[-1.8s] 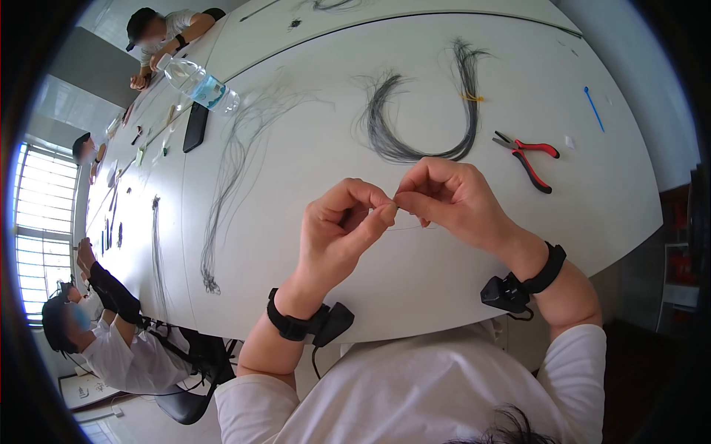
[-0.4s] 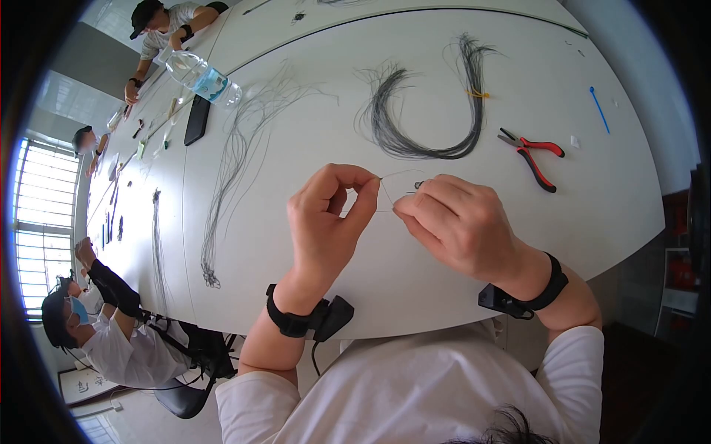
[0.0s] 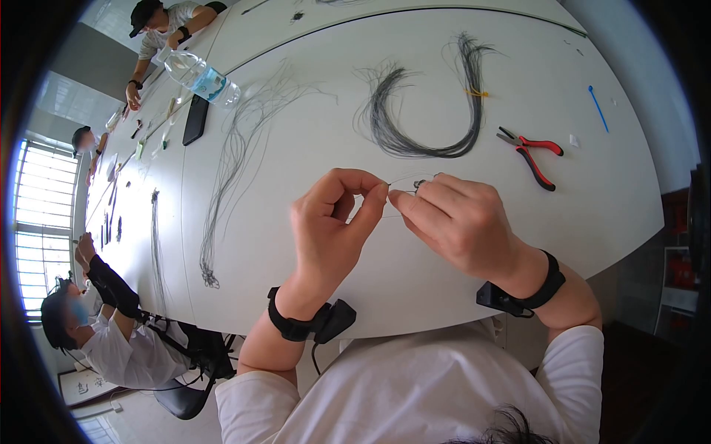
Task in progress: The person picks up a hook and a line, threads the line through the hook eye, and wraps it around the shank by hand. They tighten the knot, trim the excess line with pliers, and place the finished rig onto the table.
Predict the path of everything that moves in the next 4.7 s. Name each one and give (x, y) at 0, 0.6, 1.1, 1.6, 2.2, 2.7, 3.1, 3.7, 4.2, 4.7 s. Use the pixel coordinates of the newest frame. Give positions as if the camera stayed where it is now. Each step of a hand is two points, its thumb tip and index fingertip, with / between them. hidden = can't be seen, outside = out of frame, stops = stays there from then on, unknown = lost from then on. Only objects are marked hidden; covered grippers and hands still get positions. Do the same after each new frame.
small dark fishing hook: (388, 185) (407, 203) (412, 205) (410, 205) (395, 190) (405, 196) (411, 205) (405, 208) (393, 187) (398, 188)
single strand of thin fishing line: (400, 181) (405, 200) (413, 194) (409, 197) (401, 192) (411, 198) (415, 195) (402, 202) (403, 197) (394, 203)
left hand: (376, 189)/(369, 191) (391, 208)/(389, 205) (400, 208)/(398, 207) (398, 208)/(394, 209) (380, 197)/(380, 197) (387, 201)/(392, 199) (394, 208)/(398, 205) (392, 209)/(397, 203) (383, 190)/(379, 191) (383, 192)/(381, 193)
right hand: (418, 212)/(411, 200) (423, 200)/(422, 190) (421, 182)/(433, 178) (413, 189)/(420, 186) (401, 216)/(409, 213) (427, 201)/(437, 196) (423, 182)/(437, 178) (406, 203)/(411, 203) (417, 207)/(410, 177) (404, 192)/(413, 198)

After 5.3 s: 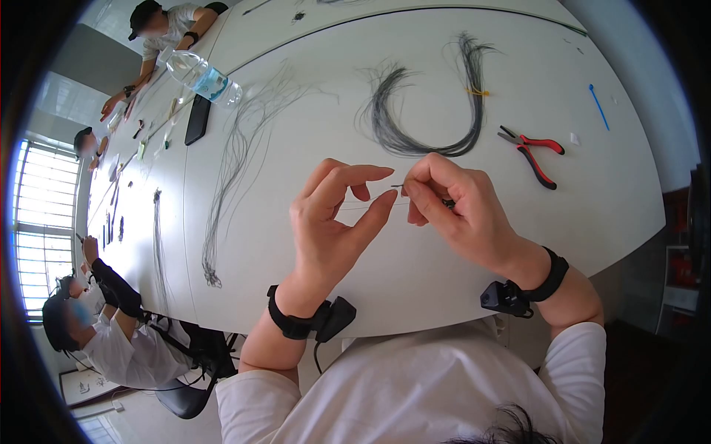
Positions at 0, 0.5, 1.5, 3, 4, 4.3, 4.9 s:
small dark fishing hook: (398, 185) (394, 196) (396, 194) (413, 213) (395, 193) (387, 185) (407, 207)
single strand of thin fishing line: (398, 203) (393, 212) (399, 207) (412, 200) (392, 202) (388, 204) (409, 196)
left hand: (386, 191)/(385, 173) (382, 194)/(379, 189) (383, 203)/(380, 198) (392, 214)/(394, 213) (381, 204)/(377, 199) (374, 194)/(370, 192) (388, 212)/(389, 209)
right hand: (411, 187)/(416, 195) (409, 198)/(414, 203) (407, 195)/(411, 206) (421, 189)/(427, 187) (398, 214)/(405, 215) (403, 220)/(411, 222) (425, 185)/(428, 183)

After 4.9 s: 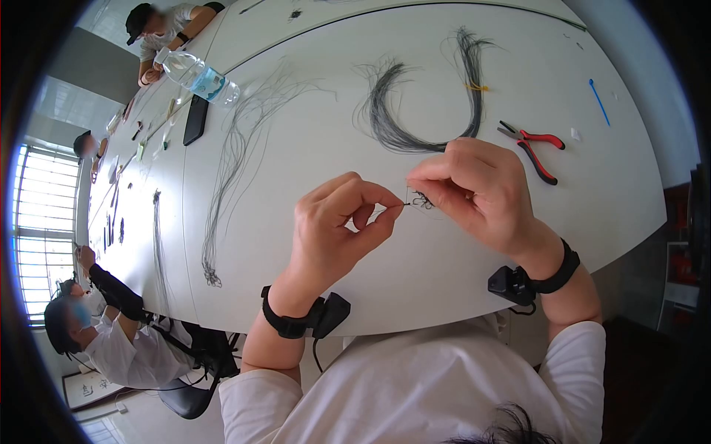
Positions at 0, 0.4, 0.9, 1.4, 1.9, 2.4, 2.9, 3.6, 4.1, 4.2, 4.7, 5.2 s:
small dark fishing hook: (405, 204) (390, 188) (384, 183) (381, 181) (381, 180) (383, 183) (392, 189) (403, 203) (402, 203) (402, 203) (405, 202) (400, 197)
single strand of thin fishing line: (407, 193) (396, 204) (401, 194) (401, 192) (401, 190) (404, 180) (409, 182) (404, 207) (395, 215) (392, 209) (405, 209) (410, 195)
left hand: (386, 209)/(387, 206) (377, 196)/(371, 192) (370, 188)/(365, 189) (371, 187)/(363, 188) (371, 186)/(365, 185) (374, 188)/(368, 190) (377, 194)/(372, 194) (389, 211)/(385, 205) (386, 194)/(388, 194) (383, 186)/(387, 178) (393, 209)/(388, 206) (385, 206)/(382, 201)
right hand: (423, 182)/(425, 180) (413, 227)/(420, 225) (427, 219)/(436, 219) (438, 212)/(446, 214) (448, 208)/(456, 206) (462, 164)/(473, 167) (467, 161)/(463, 148) (419, 204)/(425, 199) (421, 202)/(427, 199) (423, 201)/(429, 198) (419, 203)/(425, 202) (426, 201)/(430, 185)

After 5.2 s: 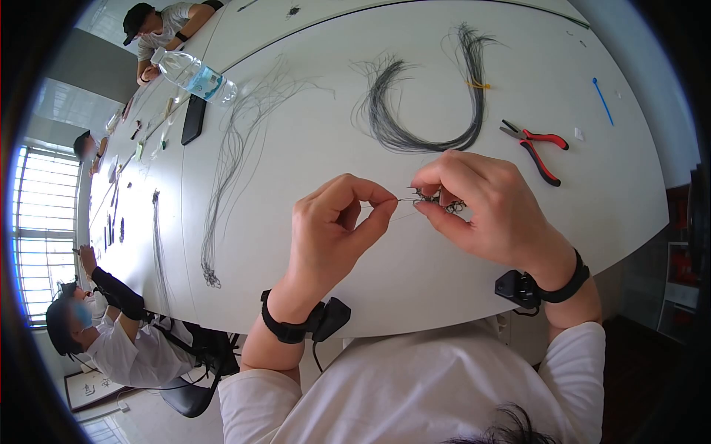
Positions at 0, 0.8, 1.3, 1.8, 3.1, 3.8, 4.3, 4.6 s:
small dark fishing hook: (399, 200) (394, 199) (392, 197) (393, 196) (412, 212) stops
single strand of thin fishing line: (409, 199) (408, 192) (406, 198) (409, 196) (418, 214) (413, 211) (412, 208) (418, 214)
left hand: (384, 209)/(380, 204) (383, 203)/(377, 202) (383, 200)/(374, 199) (383, 201)/(374, 200) (399, 219)/(394, 212) (393, 217)/(388, 213) stops
right hand: (426, 205)/(429, 189) (434, 181)/(440, 178) (420, 207)/(431, 176) (438, 199)/(446, 189) (430, 207)/(436, 205) (432, 211)/(434, 207) (423, 215)/(421, 204) (427, 202)/(431, 205)

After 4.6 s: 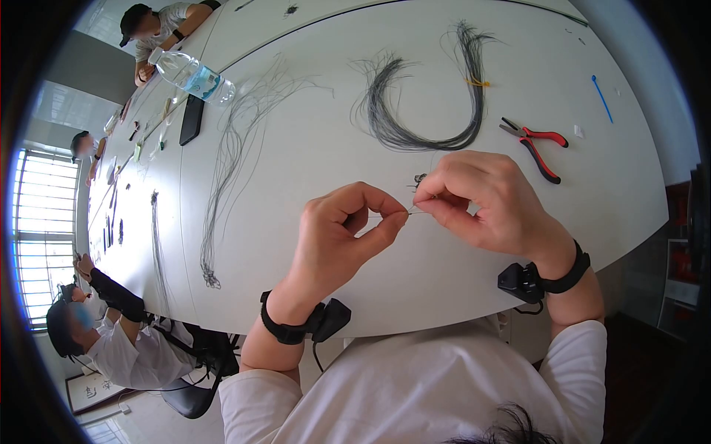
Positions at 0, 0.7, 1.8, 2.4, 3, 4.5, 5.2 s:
small dark fishing hook: (409, 213) (412, 213) (403, 207) (404, 211) (404, 211) (403, 214) (384, 194)
single strand of thin fishing line: (419, 213) (418, 214) (409, 207) (408, 210) (406, 215) (422, 217) (392, 201)
left hand: (395, 219)/(389, 214) (398, 219)/(391, 213) (390, 213)/(383, 210) (398, 204)/(394, 206) (391, 217)/(385, 213) (390, 217)/(382, 215) (370, 200)/(360, 201)
right hand: (428, 201)/(432, 203) (423, 204)/(434, 202) (417, 215)/(419, 204) (428, 209)/(429, 209) (422, 214)/(422, 208) (431, 207)/(432, 209) (401, 216)/(409, 212)

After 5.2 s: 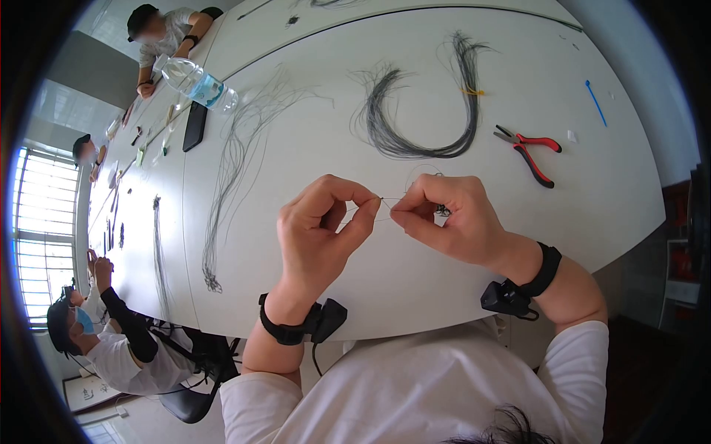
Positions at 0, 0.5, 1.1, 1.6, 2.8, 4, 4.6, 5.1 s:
small dark fishing hook: (381, 199) (371, 188) (375, 191) (374, 190) (406, 227) (409, 222) (381, 197) (406, 225)
single strand of thin fishing line: (389, 205) (383, 202) (388, 199) (390, 196) (410, 225) (404, 218) (392, 213) (404, 222)
left hand: (368, 205)/(359, 206) (360, 196)/(353, 195) (363, 199)/(357, 198) (362, 198)/(355, 198) (392, 228)/(389, 229) (392, 227)/(392, 224) (369, 203)/(363, 208) (393, 232)/(395, 228)
right hand: (397, 219)/(405, 216) (400, 227)/(413, 226) (407, 206)/(412, 191) (410, 199)/(424, 190) (408, 205)/(415, 203) (409, 209)/(419, 207) (418, 231)/(425, 230) (410, 221)/(424, 216)

